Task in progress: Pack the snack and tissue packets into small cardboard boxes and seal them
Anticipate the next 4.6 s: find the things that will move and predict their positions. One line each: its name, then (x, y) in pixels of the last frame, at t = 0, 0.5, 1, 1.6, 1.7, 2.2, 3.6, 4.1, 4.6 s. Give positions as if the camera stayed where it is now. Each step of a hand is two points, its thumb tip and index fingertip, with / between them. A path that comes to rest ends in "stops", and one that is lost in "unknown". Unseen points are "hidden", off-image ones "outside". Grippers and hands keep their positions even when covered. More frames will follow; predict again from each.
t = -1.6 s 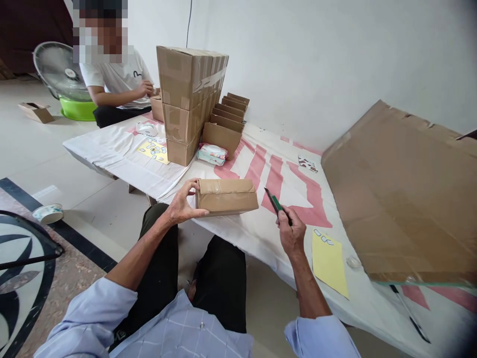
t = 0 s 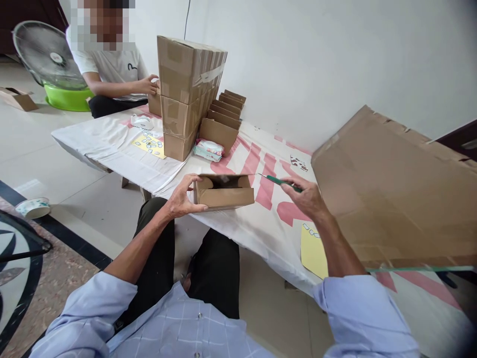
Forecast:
small brown cardboard box: (224, 192) (218, 199) (215, 198) (213, 200) (213, 201) (213, 200) hidden hidden (214, 199)
green utility knife: (284, 183) (258, 216) hidden hidden hidden hidden (261, 220) stops
scrap of clear tape: hidden hidden hidden hidden hidden (209, 174) (310, 228) (340, 258) hidden
left hand: (206, 207)/(202, 182) (198, 209)/(197, 187) (196, 187)/(194, 182) (213, 179)/(213, 182) (209, 182)/(215, 181) (200, 176)/(198, 175) unknown
right hand: (276, 185)/(273, 185) (262, 207)/(261, 204) (226, 178)/(222, 172) (225, 179)/(220, 180) (225, 177)/(220, 179) (214, 175)/(209, 171) (309, 221)/(303, 225) (343, 254)/(338, 256) (338, 256)/(338, 263)

